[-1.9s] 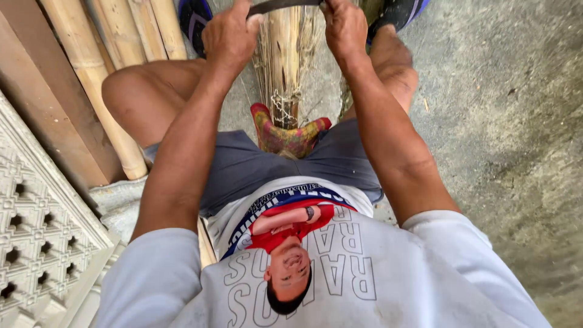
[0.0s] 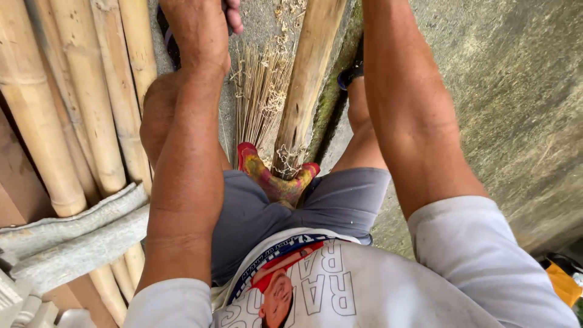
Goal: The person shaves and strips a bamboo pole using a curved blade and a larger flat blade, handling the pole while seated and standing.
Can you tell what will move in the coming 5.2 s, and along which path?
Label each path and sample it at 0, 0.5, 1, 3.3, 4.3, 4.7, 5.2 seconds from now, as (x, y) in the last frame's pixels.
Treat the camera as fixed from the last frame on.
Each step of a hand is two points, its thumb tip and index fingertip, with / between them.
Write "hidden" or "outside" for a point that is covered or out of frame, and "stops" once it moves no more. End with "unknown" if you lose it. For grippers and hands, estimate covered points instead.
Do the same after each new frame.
curved metal blade: hidden hidden hidden (282, 28) (272, 105) (273, 93) (246, 6)
partly shaved bamboo pole: (308, 82) (308, 82) (306, 139) (291, 105) stops

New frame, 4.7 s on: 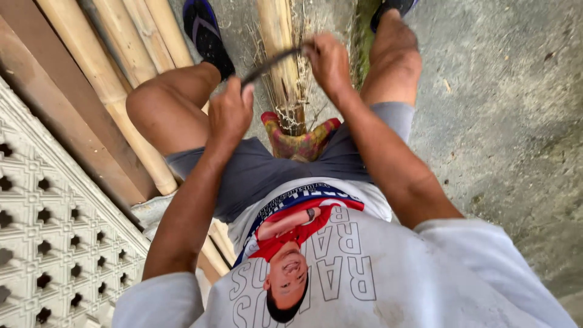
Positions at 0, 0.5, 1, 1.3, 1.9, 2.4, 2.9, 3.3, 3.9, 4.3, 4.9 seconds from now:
curved metal blade: (273, 60) outside outside (274, 71) (265, 37) (266, 50) (263, 44) (260, 58) (267, 72) (276, 50) (276, 62)
left hand: (253, 85)/(244, 84) outside (236, 10)/(231, 15) (253, 89)/(248, 84) (242, 60)/(235, 61) (243, 71)/(236, 73) (240, 70)/(234, 66) (239, 78)/(233, 76) (248, 96)/(240, 95) (252, 72)/(245, 73) (259, 90)/(251, 88)

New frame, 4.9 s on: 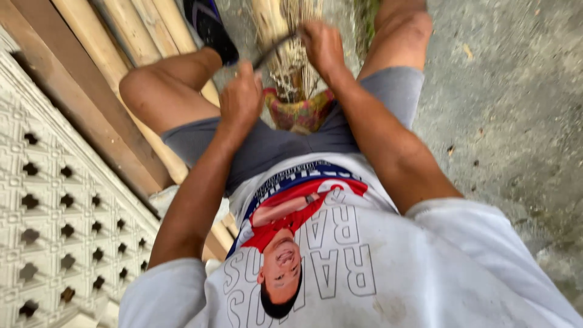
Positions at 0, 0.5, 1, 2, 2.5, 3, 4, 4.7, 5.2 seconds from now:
curved metal blade: (276, 46) (296, 63) (302, 67) (284, 62) (292, 58) (304, 75) (310, 91) (307, 79) (305, 76)
left hand: (261, 76)/(252, 75) (273, 79)/(267, 77) (282, 84)/(276, 79) (279, 79)/(272, 78) (283, 88)/(275, 85) (284, 94)/(276, 91) (284, 100)/(276, 102) (282, 96)/(275, 94) (278, 83)/(273, 82)
right hand: (301, 38)/(300, 38) (339, 48)/(352, 25) (358, 47)/(373, 28) (362, 51)/(373, 34) (359, 51)/(371, 34) (361, 49)/(372, 30) (366, 47)/(377, 29) (367, 42)/(380, 23) (368, 40)/(377, 21)

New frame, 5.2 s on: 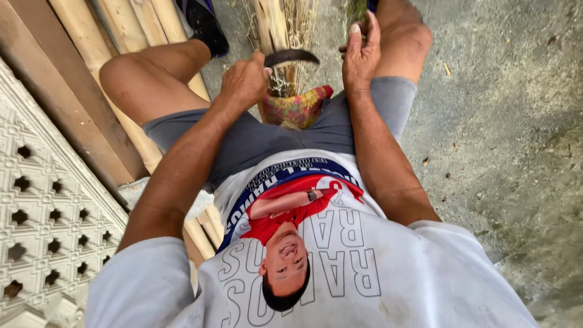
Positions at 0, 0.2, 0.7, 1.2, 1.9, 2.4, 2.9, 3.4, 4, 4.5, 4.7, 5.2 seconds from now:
curved metal blade: (290, 56) (284, 31) outside outside outside outside outside outside outside outside outside outside
partly shaved bamboo pole: (273, 40) (273, 40) (273, 40) (273, 40) outside outside outside (311, 4) outside stops
left hand: (261, 59)/(255, 57) (258, 48)/(253, 48) outside outside outside outside outside outside outside outside outside outside
right hand: (356, 28)/(368, 11) (356, 26)/(368, 9) (356, 18)/(368, 2) (294, 32)/(314, 1) (283, 27)/outside (282, 28)/outside (281, 25)/outside (295, 46)/(317, 24) (311, 130)/(311, 108) (297, 86)/(313, 78) (307, 84)/(315, 82) (307, 124)/(297, 93)

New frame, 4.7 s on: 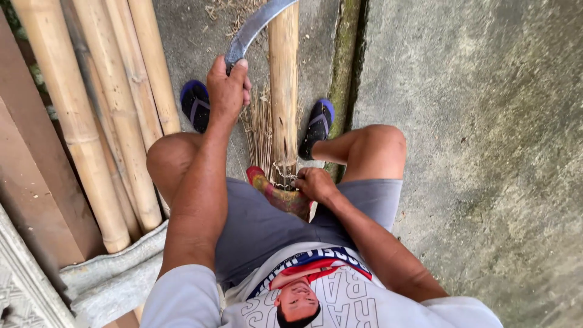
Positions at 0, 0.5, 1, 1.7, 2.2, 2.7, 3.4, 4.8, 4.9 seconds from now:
curved metal blade: (254, 25) (260, 34) (271, 27) (240, 23) (223, 37) (180, 68) (174, 48) (233, 15) (241, 17)
small seat with red and yellow handles: (285, 199) (279, 203) (276, 198) (277, 179) (290, 184) (293, 183) (312, 151) (290, 100) (288, 101)
left hand: (244, 62)/(242, 67) (249, 68)/(247, 74) (258, 66)/(257, 72) (234, 65)/(232, 70) (224, 78)/(224, 76) (199, 120)/(195, 125) (176, 86)/(175, 89) (238, 45)/(237, 50) (246, 46)/(244, 52)
right hand: (293, 183)/(299, 181) (297, 220)/(286, 192) (291, 222)/(286, 190) (293, 193)/(292, 180) (302, 195)/(299, 188) (296, 195)/(290, 188) (325, 160)/(315, 155) (300, 120)/(300, 110) (299, 121)/(300, 109)

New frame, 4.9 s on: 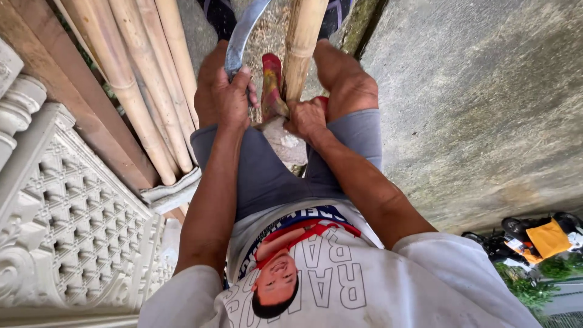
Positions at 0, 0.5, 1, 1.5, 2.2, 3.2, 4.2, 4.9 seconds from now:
curved metal blade: (243, 29) (249, 65) (258, 68) (262, 71) (263, 74) (265, 82) (269, 85) (242, 12)
partly shaved bamboo pole: (302, 47) (302, 47) (302, 47) (302, 47) (302, 47) outside (315, 16) (315, 16)
small seat with red and yellow handles: (281, 118) (280, 113) (280, 105) (282, 106) (281, 105) (290, 117) (285, 119) (285, 122)
left hand: (247, 69)/(244, 73) (262, 97)/(254, 92) (265, 89)/(254, 89) (270, 86)/(265, 93) (269, 92)/(258, 94) (281, 99)/(271, 102) (277, 99)/(270, 105) (251, 64)/(249, 57)
right hand: (288, 128)/(291, 112) (286, 125)/(289, 107) (285, 120)/(286, 99) (285, 121)/(286, 102) (285, 121)/(289, 101) (277, 25)/(304, 4) (287, 131)/(293, 110) (289, 137)/(293, 118)

